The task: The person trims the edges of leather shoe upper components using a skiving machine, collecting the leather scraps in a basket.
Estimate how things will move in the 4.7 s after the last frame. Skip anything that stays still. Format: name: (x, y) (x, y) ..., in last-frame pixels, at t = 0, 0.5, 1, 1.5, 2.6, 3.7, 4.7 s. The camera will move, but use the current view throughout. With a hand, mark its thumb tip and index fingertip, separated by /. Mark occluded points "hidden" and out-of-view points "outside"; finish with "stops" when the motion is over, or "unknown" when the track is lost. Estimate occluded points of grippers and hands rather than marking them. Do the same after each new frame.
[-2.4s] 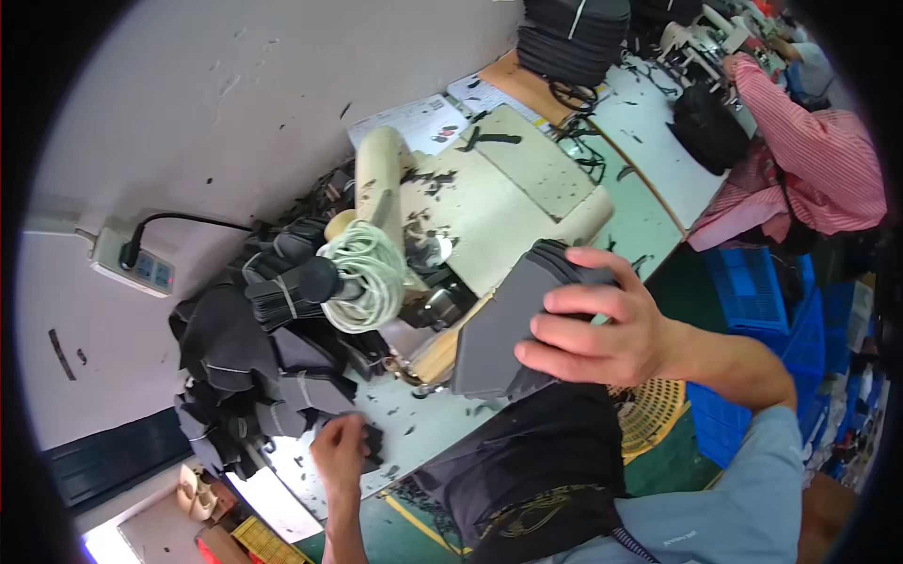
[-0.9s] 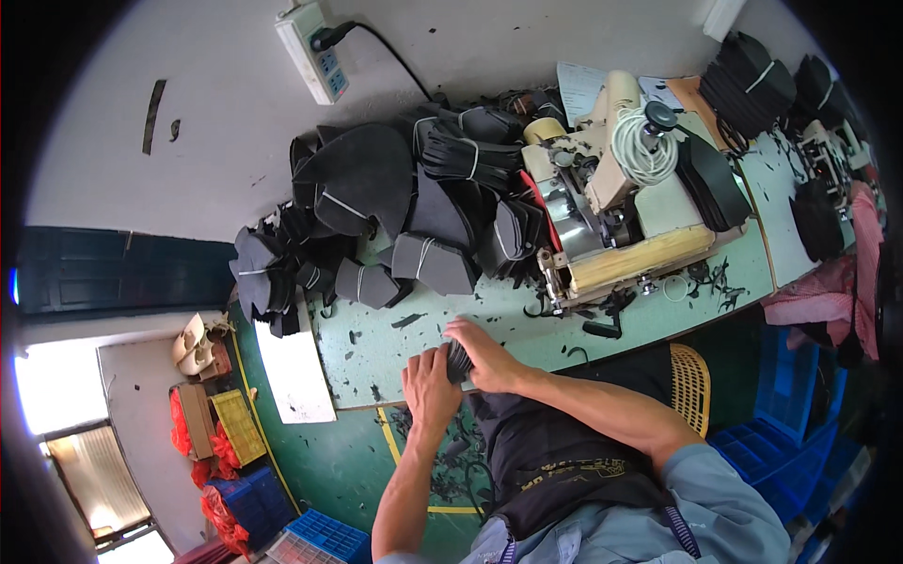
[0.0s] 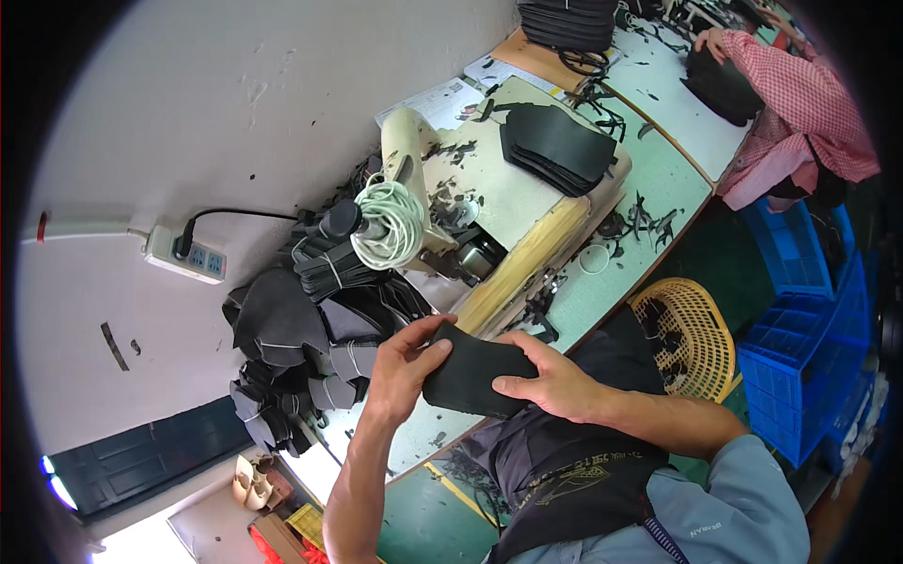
stack of dark leather pieces: (477, 374) (464, 349) (482, 326) (486, 318) (494, 311) (507, 305) (525, 482)
left hand: (450, 345)/(450, 319) (448, 299)/(437, 305) (449, 301)/(441, 294) (446, 298)/(444, 303) (451, 299)/(442, 299) (454, 309)/(446, 299) (511, 499)/(517, 454)
right hand: (493, 384)/(485, 353) (496, 335)/(481, 329) (512, 332)/(503, 311) (519, 328)/(516, 299) (531, 321)/(523, 292) (544, 324)/(540, 293) (549, 481)/(512, 446)

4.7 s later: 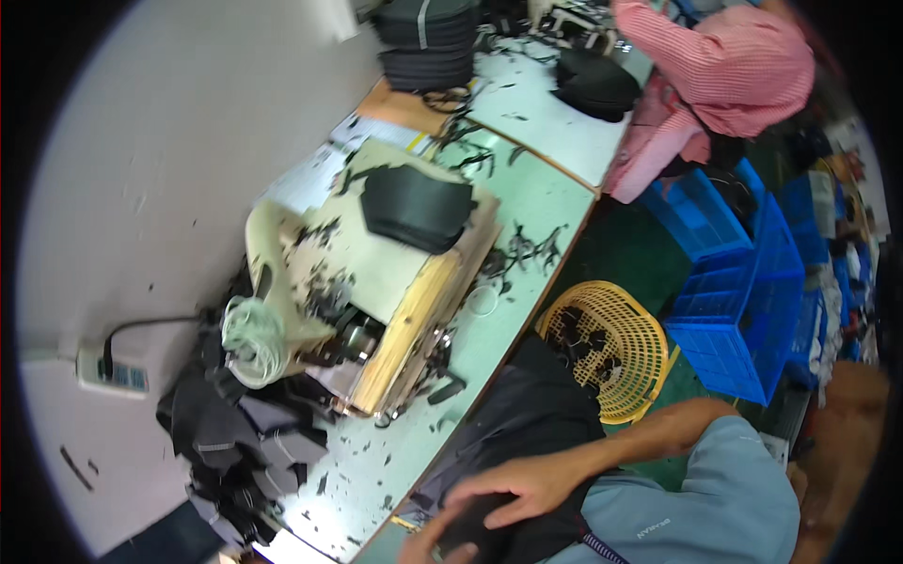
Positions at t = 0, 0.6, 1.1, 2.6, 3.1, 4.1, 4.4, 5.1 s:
stack of dark leather pieces: (474, 526) (401, 415) (400, 377) (402, 369) (403, 367) (412, 341) (414, 336) (445, 443)
left hand: (468, 543)/(460, 502) (367, 401)/(366, 396) (363, 376)/(369, 379) (361, 377)/(365, 374) (364, 380)/(359, 378) (365, 375)/(358, 372) (364, 379)/(357, 374) (454, 469)/(417, 436)
right hand: (496, 521)/(449, 498) (427, 403)/(424, 388) (426, 364)/(427, 344) (443, 352)/(450, 325) (442, 351)/(446, 321) (453, 340)/(461, 310) (458, 341)/(465, 313) (478, 472)/(460, 400)

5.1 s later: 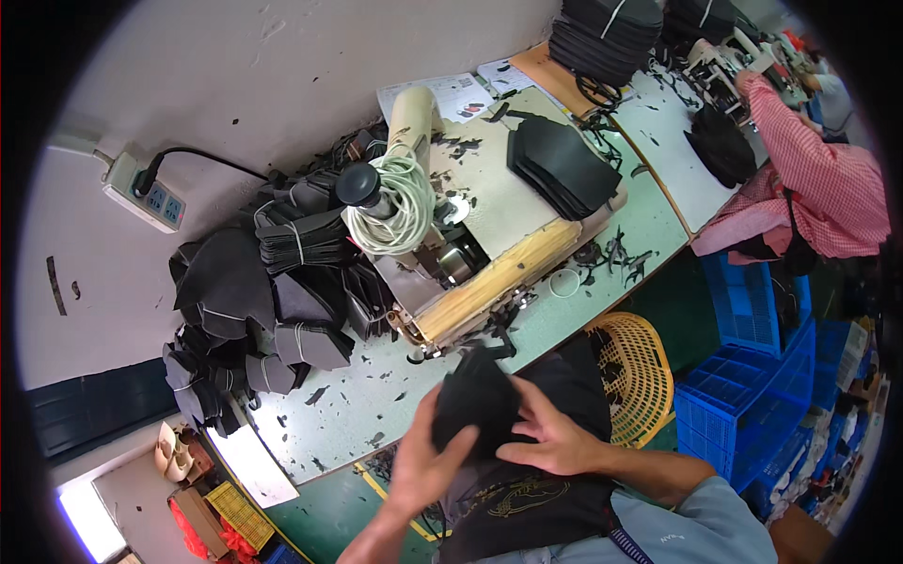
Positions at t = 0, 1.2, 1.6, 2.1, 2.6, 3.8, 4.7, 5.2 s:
stack of dark leather pieces: (476, 405) (413, 351) (426, 329) (425, 352) (411, 345) stops
left hand: (475, 433)/(446, 388) (414, 322)/(403, 320) (426, 291)/(415, 291) (406, 339)/(415, 323) (409, 316)/(399, 320) (411, 317)/(402, 306) (409, 320)/(403, 310) (408, 318)/(401, 314)
right hand: (500, 444)/(506, 368) (490, 262)/(488, 238) (491, 286)/(468, 249) (535, 289)/(526, 288) (519, 305)/(504, 300) (526, 252)/(506, 249) (529, 259)/(504, 252) (531, 252)/(499, 247)

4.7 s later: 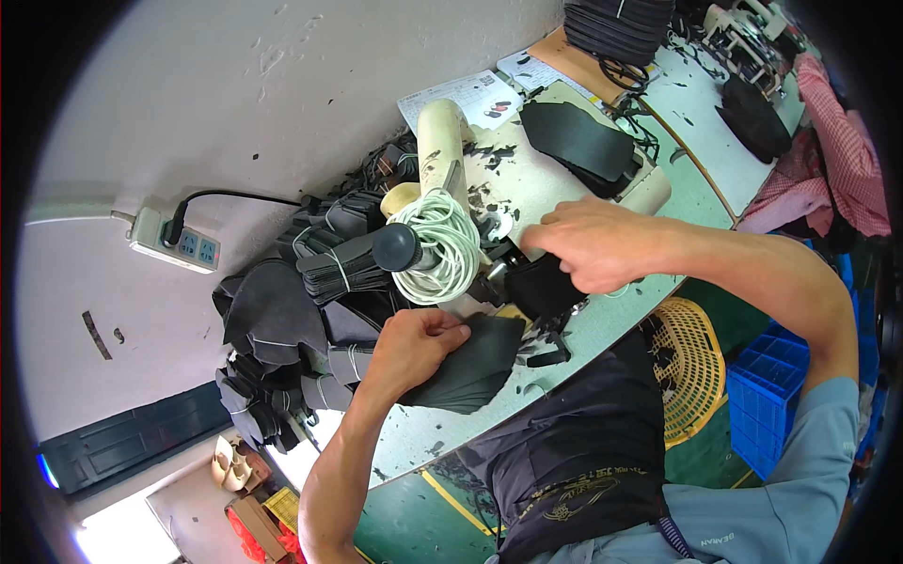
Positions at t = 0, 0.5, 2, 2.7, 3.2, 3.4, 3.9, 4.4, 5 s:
stack of dark leather pieces: (580, 147) (580, 147) (580, 147) (580, 147) (580, 147) (580, 147) (575, 157) (608, 199) (534, 470)
stack of dark leather pieces: (473, 360) (474, 358) (513, 315) (550, 302) (574, 355) (594, 290) (576, 145) (599, 191) (527, 472)
left hand: (465, 334)/(458, 323) (463, 331)/(456, 326) (460, 334)/(454, 324) (468, 318)/(453, 323) (528, 324)/(571, 312) (570, 275)/(571, 258) (554, 171)/(563, 172) (626, 229)/(588, 189) (538, 499)/(523, 436)
right hand: (580, 264)/(555, 258) (582, 258)/(549, 253) (587, 256)/(556, 253) (601, 260)/(557, 264) (618, 350)/(575, 360) (644, 255)/(621, 188) (567, 139)/(566, 125) (623, 208)/(597, 151) (607, 307)/(610, 306)

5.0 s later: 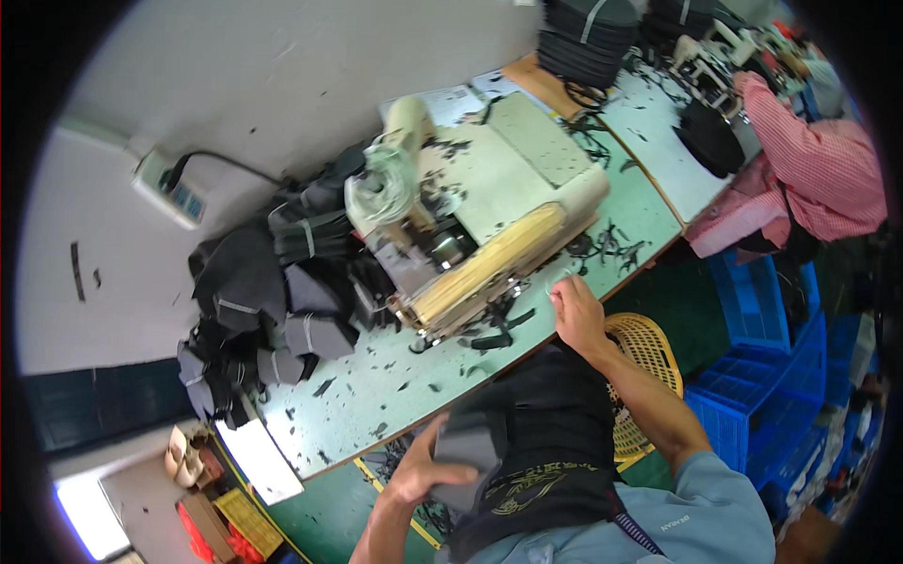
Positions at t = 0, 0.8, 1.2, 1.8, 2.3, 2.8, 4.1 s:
stack of dark leather pieces: (476, 451) (436, 407) (466, 459) (568, 382) hidden hidden hidden
stack of dark leather pieces: (467, 451) (431, 401) (458, 461) (568, 379) hidden hidden hidden
white rubber band: (559, 283) (430, 452) (456, 468) (576, 367) hidden hidden hidden
bundle of small black leather pieces: (310, 237) (310, 237) (310, 237) (310, 237) (288, 246) (371, 427) (382, 451)
white rubber band: (310, 237) (310, 237) (310, 237) (310, 237) (278, 251) (376, 427) hidden
left hand: (477, 477)/(465, 417) (432, 442)/(407, 377) (460, 496)/(484, 450) (493, 399)/(484, 359) (276, 273)/(271, 230) (337, 437)/(312, 386) (390, 468)/(376, 430)
right hand: (553, 300)/(556, 299) (545, 477)/(501, 432) (497, 434)/(483, 429) (598, 390)/(585, 357) (613, 383)/(611, 376) (386, 456)/(378, 403) (446, 427)/(449, 426)

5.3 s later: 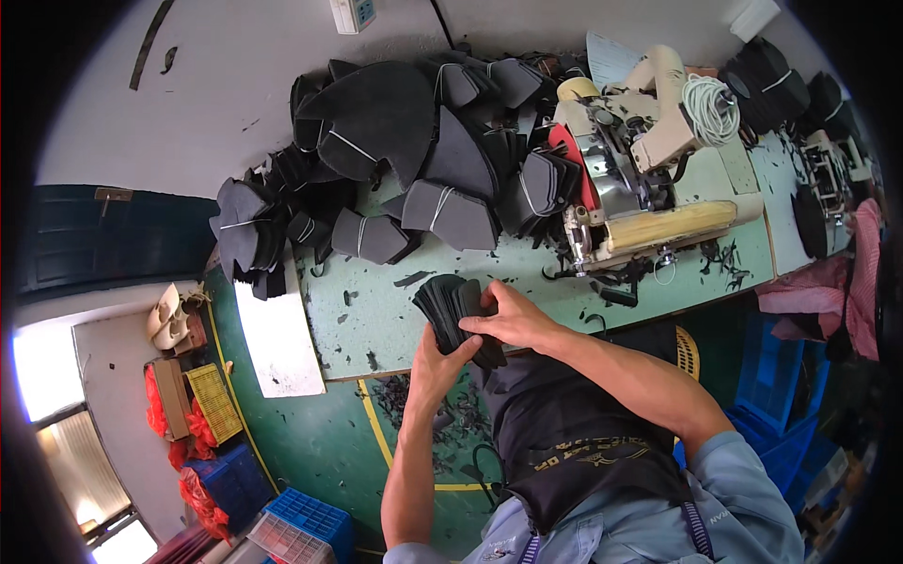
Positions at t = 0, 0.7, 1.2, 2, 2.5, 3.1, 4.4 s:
bundle of small black leather pieces: (456, 317) (459, 316) (437, 331) (388, 368) (405, 368) (389, 382) (414, 360)
thin stack of dark leather pieces: hidden hidden hidden hidden hidden (408, 327) (419, 304)
left hand: (478, 337)/(452, 324) (473, 323)/(460, 325) (429, 338)/(431, 330) (397, 373)/(389, 365) (427, 380)/(416, 373) (398, 386)/(398, 382) (414, 363)/(415, 352)
right hand: (462, 323)/(487, 301) (477, 313)/(478, 306) (519, 290)/(522, 257) (435, 368)/(446, 333) (414, 368)/(433, 349) (408, 351)/(425, 320) (517, 287)/(523, 265)

